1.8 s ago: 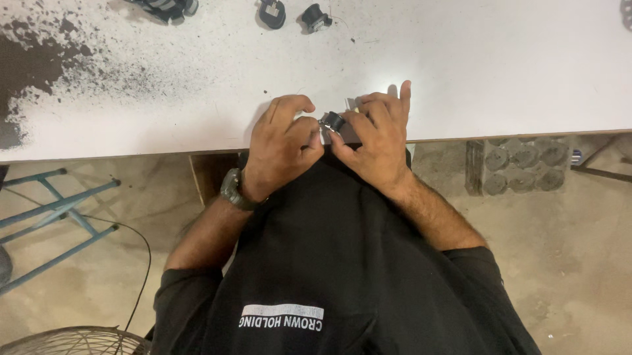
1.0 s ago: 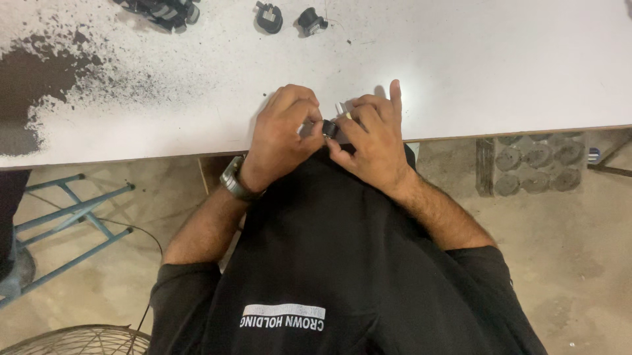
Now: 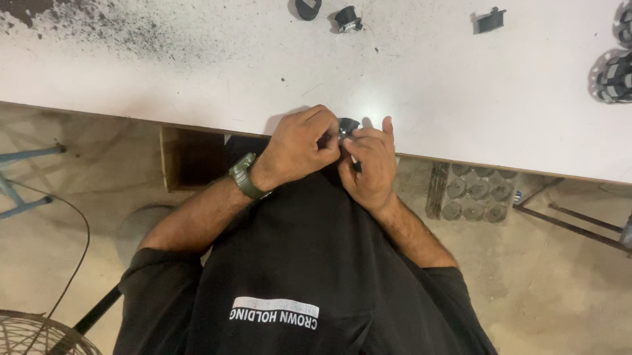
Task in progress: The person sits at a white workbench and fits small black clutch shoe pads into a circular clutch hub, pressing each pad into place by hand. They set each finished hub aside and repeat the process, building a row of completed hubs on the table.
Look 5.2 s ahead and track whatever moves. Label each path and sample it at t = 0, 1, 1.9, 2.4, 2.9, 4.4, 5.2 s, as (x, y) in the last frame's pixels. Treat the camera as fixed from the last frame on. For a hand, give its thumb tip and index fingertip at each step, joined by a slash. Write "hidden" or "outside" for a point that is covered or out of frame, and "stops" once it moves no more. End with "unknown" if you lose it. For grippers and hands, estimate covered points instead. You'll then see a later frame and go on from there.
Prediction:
small blade tool with cream handle: hidden (350, 103) (353, 157) (348, 163) (347, 167) (360, 108) (353, 108)
small black pad piece: (347, 127) (472, 57) stops
small black pad piece: (347, 19) (331, 119) (345, 127) (347, 129) (344, 128) (350, 124) (356, 129)
left hand: (334, 137)/(331, 132) (313, 126)/(317, 87) (327, 138)/(328, 134) (334, 136)/(333, 135) (327, 133)/(327, 132) (329, 127)/(328, 114) (321, 128)/(320, 125)
right hand: (349, 147)/(348, 143) (328, 133)/(340, 111) (345, 150)/(350, 144) (339, 152)/(344, 149) (340, 151)/(343, 154) (338, 136)/(349, 115) (333, 138)/(346, 123)

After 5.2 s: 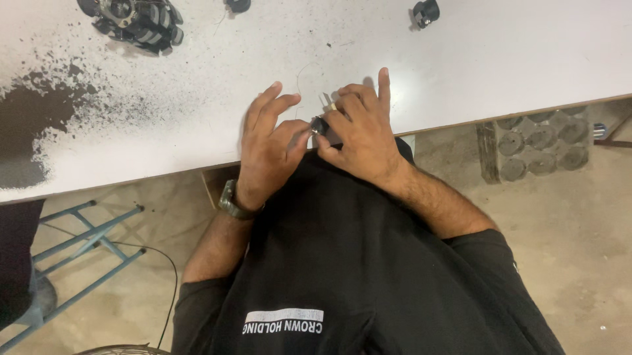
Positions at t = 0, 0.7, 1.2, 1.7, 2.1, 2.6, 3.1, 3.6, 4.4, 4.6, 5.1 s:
small blade tool with cream handle: (331, 104) (331, 104) (347, 156) (367, 118) (385, 84) (340, 103) (355, 125) (352, 134) (348, 148) hidden hidden
small black pad piece: (319, 126) (317, 127) (323, 133) (331, 119) outside stops
small black pad piece: (238, 4) (238, 4) (238, 2) outside outside (326, 128) (325, 123) stops
left hand: (306, 132)/(303, 130) (300, 130)/(298, 127) (319, 141)/(312, 140) (319, 127)/(309, 122) outside (319, 138)/(322, 120) (318, 132)/(316, 128) (319, 135)/(318, 130) (321, 131)/(318, 129) stops
right hand: (322, 138)/(328, 121) (321, 140)/(328, 119) (338, 151)/(339, 145) (349, 131)/(347, 126) (386, 95)/(384, 86) (332, 140)/(332, 114) (346, 138)/(341, 127) (343, 143)/(339, 136) (342, 141)/(341, 140) (343, 142)/(339, 139) (347, 137)/(338, 135)

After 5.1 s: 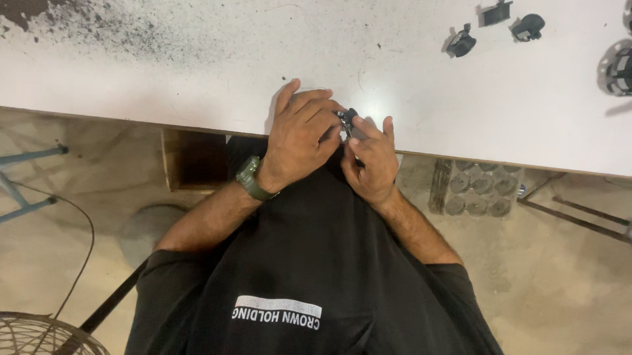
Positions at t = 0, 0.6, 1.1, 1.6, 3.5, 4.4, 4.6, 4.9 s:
small blade tool with cream handle: hidden hidden (361, 104) (352, 108) (307, 73) (388, 119) (362, 122) (359, 122)
small black pad piece: (348, 120) (349, 119) (342, 117) (338, 121) (487, 27) stops
left hand: (336, 127)/(335, 127) (335, 125)/(337, 119) (328, 118)/(330, 112) (329, 127)/(329, 122) unknown
right hand: (352, 141)/(352, 138) (355, 134)/(350, 135) (340, 130)/(352, 111) (334, 133)/(347, 116) (300, 80)/(305, 66) (381, 125)/(400, 114) (359, 123)/(371, 115) (353, 120)/(362, 113)

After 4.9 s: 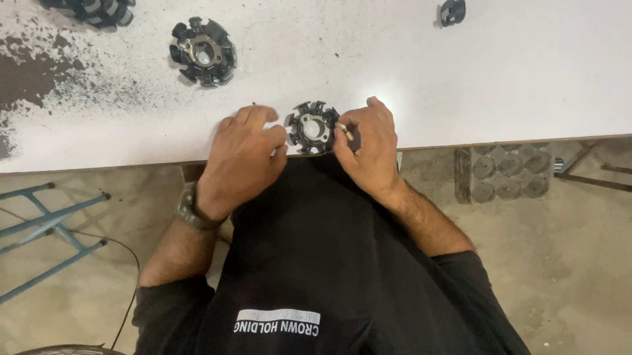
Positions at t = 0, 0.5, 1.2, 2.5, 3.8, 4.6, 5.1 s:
small blade tool with cream handle: (345, 130) (343, 140) (341, 140) (348, 136) (351, 130) (347, 148) (339, 137)
left hand: (288, 144)/(283, 136) (321, 130)/(317, 119) (324, 130)/(318, 125) (321, 126)/(314, 110) (315, 125)/(321, 115) (308, 129)/(309, 123) (315, 137)/(312, 126)
right hand: (340, 130)/(345, 121) (338, 138)/(342, 130) (334, 135)/(338, 128) (341, 131)/(345, 126) (340, 128)/(344, 120) (335, 136)/(339, 131) (334, 135)/(337, 134)

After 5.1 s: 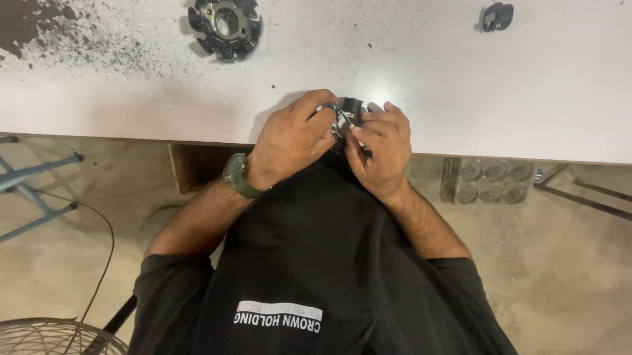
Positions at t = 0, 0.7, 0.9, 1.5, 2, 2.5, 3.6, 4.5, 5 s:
small blade tool with cream handle: (355, 132) (430, 109) (496, 79) (374, 129) (359, 132) (363, 131) (363, 125) (354, 134) hidden
round black hub with metal center: (343, 122) (409, 105) (474, 80) (524, 61) stops
round black hub with metal center: (225, 22) (225, 22) (231, 16) (339, 111) (337, 114) (336, 115) (336, 116) stops
left hand: (331, 129)/(330, 117) (260, 52)/outside (273, 53)/outside (341, 123)/(344, 107) (335, 121)/(335, 111) (335, 117)/(331, 111) (326, 112)/(326, 95) (320, 117)/(323, 106) (321, 129)/(325, 115)
right hand: (349, 129)/(355, 129) (420, 101)/(429, 96) (481, 87)/(501, 81) (369, 128)/(378, 120) (353, 127)/(359, 120) (354, 127)/(361, 120) (355, 120)/(363, 113) (346, 126)/(351, 121) (348, 125)/(347, 120)

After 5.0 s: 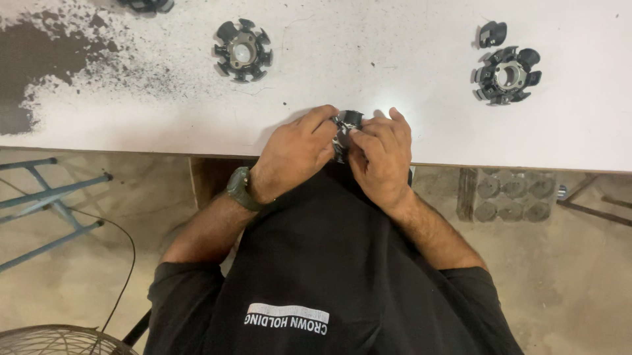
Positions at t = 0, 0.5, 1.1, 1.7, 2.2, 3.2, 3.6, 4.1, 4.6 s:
small blade tool with cream handle: hidden hidden (481, 99) (400, 130) (359, 129) (345, 141) (344, 144) (356, 136) (350, 134)
round black hub with metal center: (343, 134) (345, 136) (463, 95) (479, 94) stops
round black hub with metal center: (242, 50) (242, 50) (254, 39) (318, 118) (320, 121) (320, 126) stops
left hand: (329, 144)/(332, 130) (332, 148)/(334, 133) (288, 58)/(232, 2) (338, 138)/(333, 117) (329, 127)/(329, 116) (326, 129)/(323, 123) (320, 130)/(318, 124) (284, 104)/(267, 97) (316, 124)/(312, 108)
right hand: (355, 140)/(353, 134) (357, 138)/(355, 134) (473, 94)/(484, 92) (402, 132)/(410, 126) (356, 134)/(364, 124) (340, 139)/(343, 132) (338, 141)/(341, 134) (349, 135)/(354, 130) (343, 130)/(346, 123)

